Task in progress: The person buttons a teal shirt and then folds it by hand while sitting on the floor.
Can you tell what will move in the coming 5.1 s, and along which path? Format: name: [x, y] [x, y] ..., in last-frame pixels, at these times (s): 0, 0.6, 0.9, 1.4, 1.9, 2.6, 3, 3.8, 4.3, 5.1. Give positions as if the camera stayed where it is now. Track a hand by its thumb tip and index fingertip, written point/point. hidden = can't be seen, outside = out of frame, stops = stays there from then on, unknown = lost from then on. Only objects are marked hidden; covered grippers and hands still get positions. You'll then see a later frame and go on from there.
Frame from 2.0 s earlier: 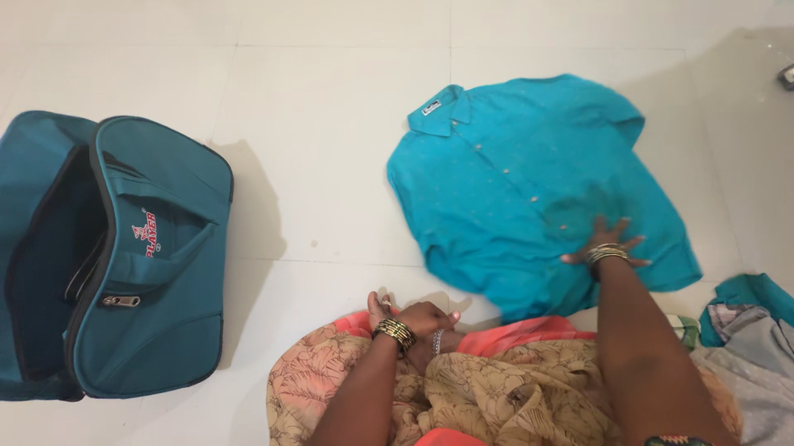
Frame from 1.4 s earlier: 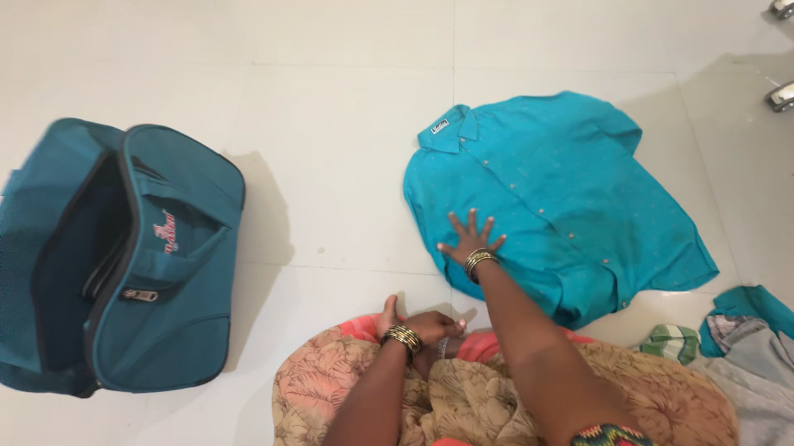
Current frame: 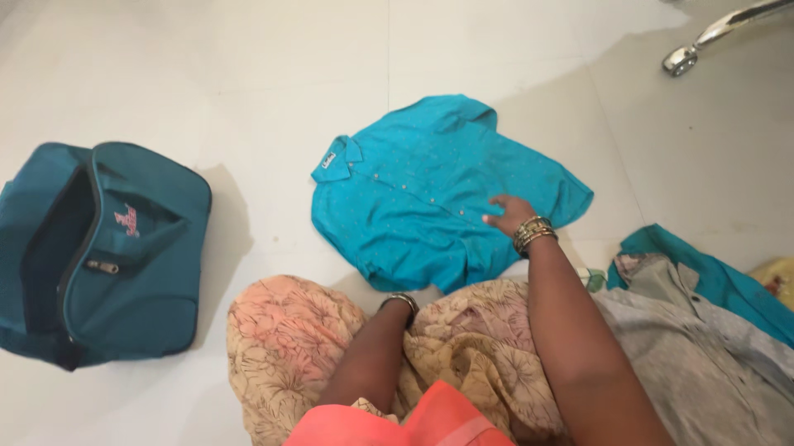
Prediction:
teal button-up shirt: [440, 193] [448, 170] [434, 174] [445, 177] [444, 174] [450, 189] [448, 173] [439, 157] [442, 161] [429, 170]
left hand: [431, 302]/[415, 304] [386, 228]/[380, 218] [389, 239]/[377, 238] [398, 189]/[391, 196] [397, 188]/[395, 194] [395, 193]/[392, 196] [413, 194]/[405, 189] [413, 183]/[405, 179] [394, 173]/[385, 169] [405, 188]/[403, 196]
right hand: [483, 220]/[491, 200] [491, 239]/[489, 212] [511, 250]/[502, 237] [506, 247]/[508, 239] [502, 252]/[504, 245] [437, 201]/[436, 197] [423, 190]/[420, 189] [418, 180]/[417, 175] [432, 188]/[423, 169] [427, 184]/[429, 179]

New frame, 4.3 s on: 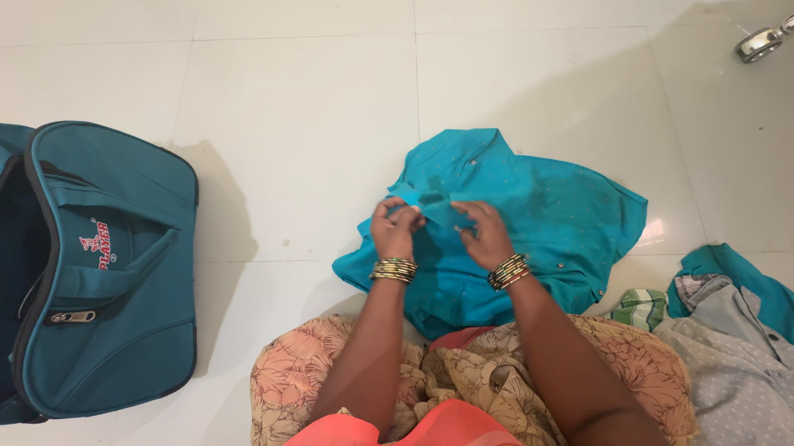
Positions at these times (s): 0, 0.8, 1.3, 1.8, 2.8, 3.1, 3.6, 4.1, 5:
teal button-up shirt: [494, 225] [470, 224] [472, 226] [470, 225] [475, 227] [461, 231] [452, 234] stops
left hand: [415, 209]/[402, 202] [423, 219]/[420, 227] [438, 227]/[439, 231] [443, 229]/[442, 237] [436, 223]/[436, 234] [403, 203]/[409, 206] [403, 209]/[405, 215] [439, 223]/[441, 226] [446, 229]/[439, 241]
right hand: [463, 232]/[453, 209] [457, 226]/[459, 219] [453, 230]/[451, 221] [451, 229]/[453, 225] [452, 237]/[442, 223] [480, 234]/[467, 204] [464, 227]/[467, 219] [460, 233]/[459, 221] [452, 232]/[455, 229]

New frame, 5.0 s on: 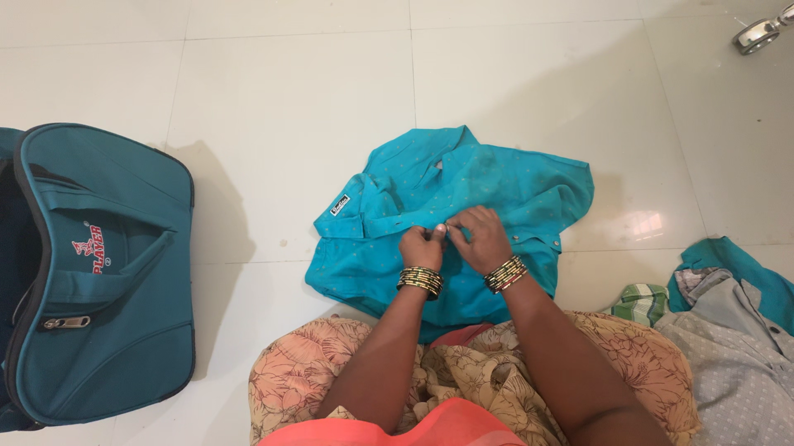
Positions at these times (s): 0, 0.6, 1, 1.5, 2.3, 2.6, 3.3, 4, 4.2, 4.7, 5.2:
teal button-up shirt: [449, 228] [450, 227] [442, 232] [431, 232] [432, 251] [439, 241] [437, 232] [433, 246] [432, 249] [429, 243] [423, 242]
left hand: [443, 225]/[437, 237] [438, 221]/[437, 234] [405, 202]/[412, 208] [380, 195]/[384, 194] [372, 201]/[359, 201] [445, 233]/[443, 248] [443, 241]/[432, 243] [445, 261]/[435, 268] [444, 263]/[433, 273] [439, 254]/[436, 265] [445, 238]/[444, 242]
right hand: [450, 228]/[453, 225] [452, 233]/[443, 223] [504, 232]/[493, 207] [491, 240]/[493, 225] [540, 262]/[543, 238] [492, 257]/[489, 249] [467, 261]/[461, 252] [450, 262]/[451, 261] [448, 264]/[451, 262] [446, 266]/[441, 257] [464, 234]/[467, 232]

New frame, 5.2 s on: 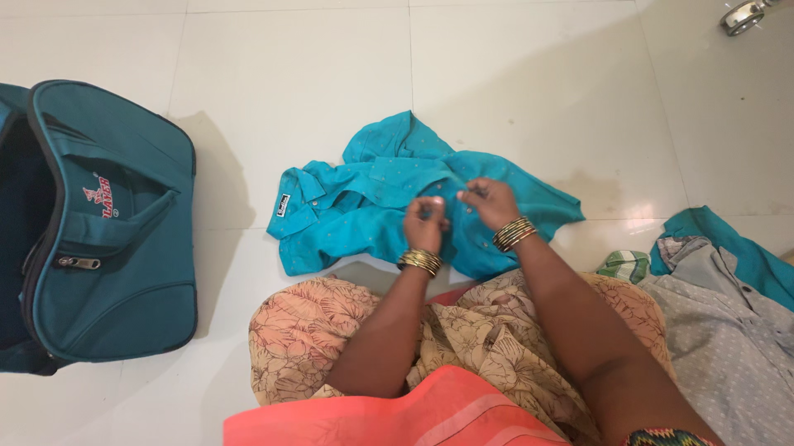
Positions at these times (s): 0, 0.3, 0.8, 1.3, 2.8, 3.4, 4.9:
teal button-up shirt: [419, 203] [416, 202] [414, 198] [413, 202] [413, 201] [399, 203] [407, 203]
left hand: [441, 200]/[439, 204] [476, 216]/[466, 210] [467, 203]/[463, 204] [456, 203]/[456, 207] [457, 203]/[455, 207] [421, 180]/[422, 186] [461, 207]/[458, 220]
right hand: [459, 195]/[462, 194] [472, 182]/[472, 181] [466, 185]/[463, 184] [475, 189]/[478, 178] [463, 198]/[469, 180] [480, 210]/[477, 194] [469, 203]/[474, 185]

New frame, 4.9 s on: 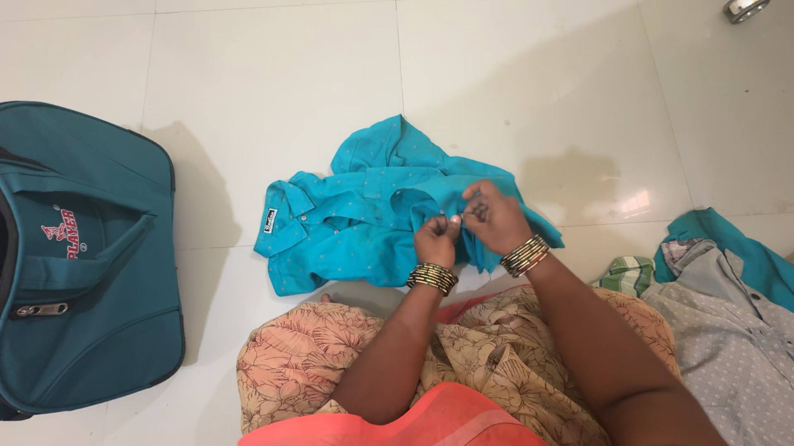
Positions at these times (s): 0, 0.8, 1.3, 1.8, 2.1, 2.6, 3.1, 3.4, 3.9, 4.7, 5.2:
teal button-up shirt: [399, 216] [398, 217] [397, 222] [504, 172] [630, 126] [475, 195] [468, 186] [466, 203] [468, 198] [467, 204] [468, 214]
left hand: [457, 216]/[454, 229] [443, 217]/[436, 218] [418, 249]/[400, 233] [454, 117]/[443, 93] [483, 116]/[477, 68] [426, 254]/[429, 222] [425, 267]/[436, 219] [434, 288]/[421, 274] [435, 248]/[438, 209] [434, 213]/[432, 206] [430, 235]/[427, 232]
right hand: [464, 215]/[469, 197] [463, 230]/[469, 176] [481, 221]/[486, 200] [603, 135]/[610, 118] [665, 189]/[686, 160] [489, 252]/[485, 227] [501, 231]/[482, 211] [510, 262]/[505, 261] [475, 221]/[468, 195] [489, 214]/[477, 194] [485, 253]/[468, 242]

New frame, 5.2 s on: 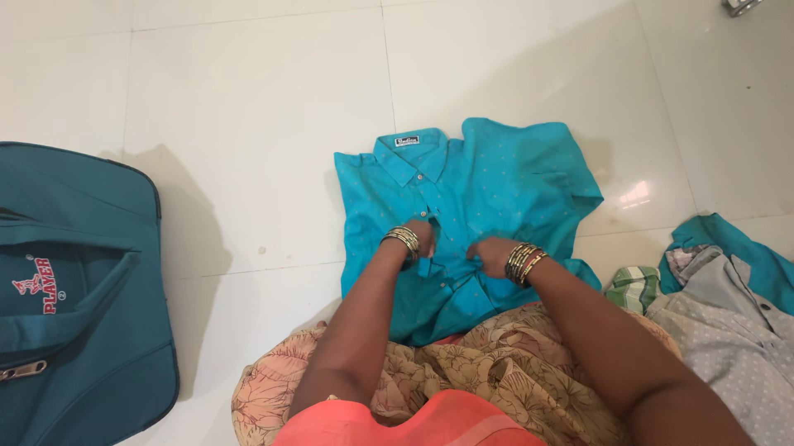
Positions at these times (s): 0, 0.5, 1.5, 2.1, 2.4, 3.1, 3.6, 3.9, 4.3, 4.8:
teal button-up shirt: [465, 227] [465, 225] [465, 249] [459, 243] stops
left hand: [428, 250]/[425, 247] [425, 219]/[422, 212] [432, 240]/[432, 234] [438, 229]/[436, 225] [436, 227]/[435, 224] [435, 229]/[435, 223] [437, 225]/[430, 224] [433, 224]/[428, 224] stops
right hand: [485, 267]/[467, 256] [444, 218]/[444, 208] [461, 236]/[458, 232] [447, 231]/[447, 226] [446, 231]/[446, 225] [445, 234]/[444, 232] [439, 236]/[443, 231] [437, 236]/[443, 230] [445, 232]/[445, 229] [434, 244]/[443, 223]

